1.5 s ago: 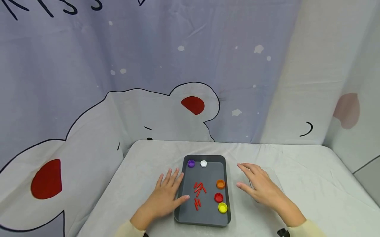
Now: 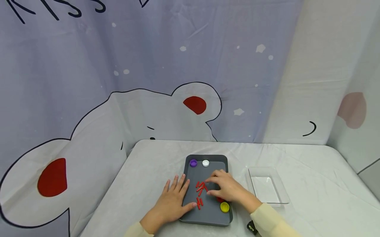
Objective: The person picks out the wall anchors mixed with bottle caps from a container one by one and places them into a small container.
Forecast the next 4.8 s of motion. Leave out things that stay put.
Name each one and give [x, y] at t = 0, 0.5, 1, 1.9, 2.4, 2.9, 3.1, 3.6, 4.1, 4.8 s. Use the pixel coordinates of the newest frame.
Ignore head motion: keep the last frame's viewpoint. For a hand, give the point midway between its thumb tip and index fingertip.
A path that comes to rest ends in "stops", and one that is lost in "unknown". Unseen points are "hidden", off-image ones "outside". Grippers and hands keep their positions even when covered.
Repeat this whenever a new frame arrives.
red wall anchor: [207, 189] [206, 189] [206, 189] [211, 182] [227, 178] [247, 177] [253, 176] [260, 176] [259, 185] [259, 185]
right hand: [204, 186] [203, 188] [203, 188] [208, 183] [225, 178] [243, 177] [249, 177] [256, 177] [254, 176] [224, 177]

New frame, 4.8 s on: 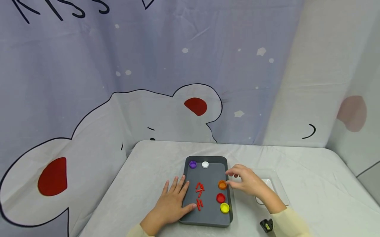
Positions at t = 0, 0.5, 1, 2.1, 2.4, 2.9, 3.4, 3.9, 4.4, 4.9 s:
red wall anchor: [202, 187] [202, 187] [202, 187] [202, 187] [202, 187] [202, 186] [203, 187] [204, 185] [216, 181] [236, 180]
right hand: [224, 178] [211, 180] [203, 184] [200, 187] [200, 187] [199, 187] [200, 187] [201, 185] [213, 181] [233, 180]

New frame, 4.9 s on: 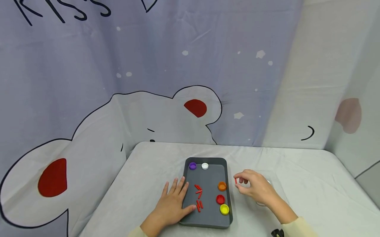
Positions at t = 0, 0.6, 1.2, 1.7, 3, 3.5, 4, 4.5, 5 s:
red wall anchor: [236, 181] [258, 182] [266, 185] [267, 198] stops
right hand: [233, 181] [254, 182] [262, 185] [262, 186] [213, 180] [201, 183] [196, 186] stops

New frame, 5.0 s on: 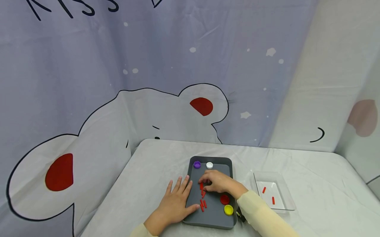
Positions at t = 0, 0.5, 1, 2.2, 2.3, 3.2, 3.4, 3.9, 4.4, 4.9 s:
red wall anchor: [202, 186] [203, 186] [202, 186] [202, 185] [203, 183] [233, 178] [241, 179] [261, 180] [269, 185] [266, 202]
right hand: [199, 185] [201, 184] [201, 184] [200, 184] [201, 183] [229, 179] [237, 179] [256, 180] [264, 186] [264, 187]

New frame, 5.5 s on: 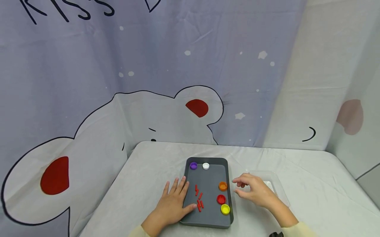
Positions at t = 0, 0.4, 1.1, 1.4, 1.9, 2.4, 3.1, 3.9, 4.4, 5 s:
red wall anchor: [202, 204] [202, 204] [202, 204] [202, 204] [202, 204] [202, 204] [201, 202] [212, 193] [231, 186] [253, 184]
right hand: [231, 186] [214, 190] [200, 199] [199, 202] [199, 203] [199, 203] [199, 203] [211, 193] [228, 186] [251, 184]

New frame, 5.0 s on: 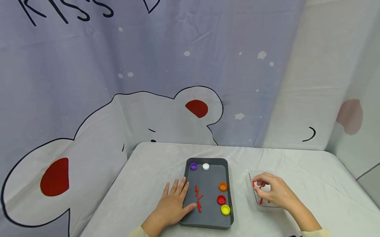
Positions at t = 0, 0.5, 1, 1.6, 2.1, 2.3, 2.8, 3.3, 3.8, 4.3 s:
red wall anchor: [254, 184] [263, 185] [259, 194] stops
right hand: [251, 185] [260, 185] [256, 183] [226, 188] [207, 195] [202, 197] [197, 201] stops

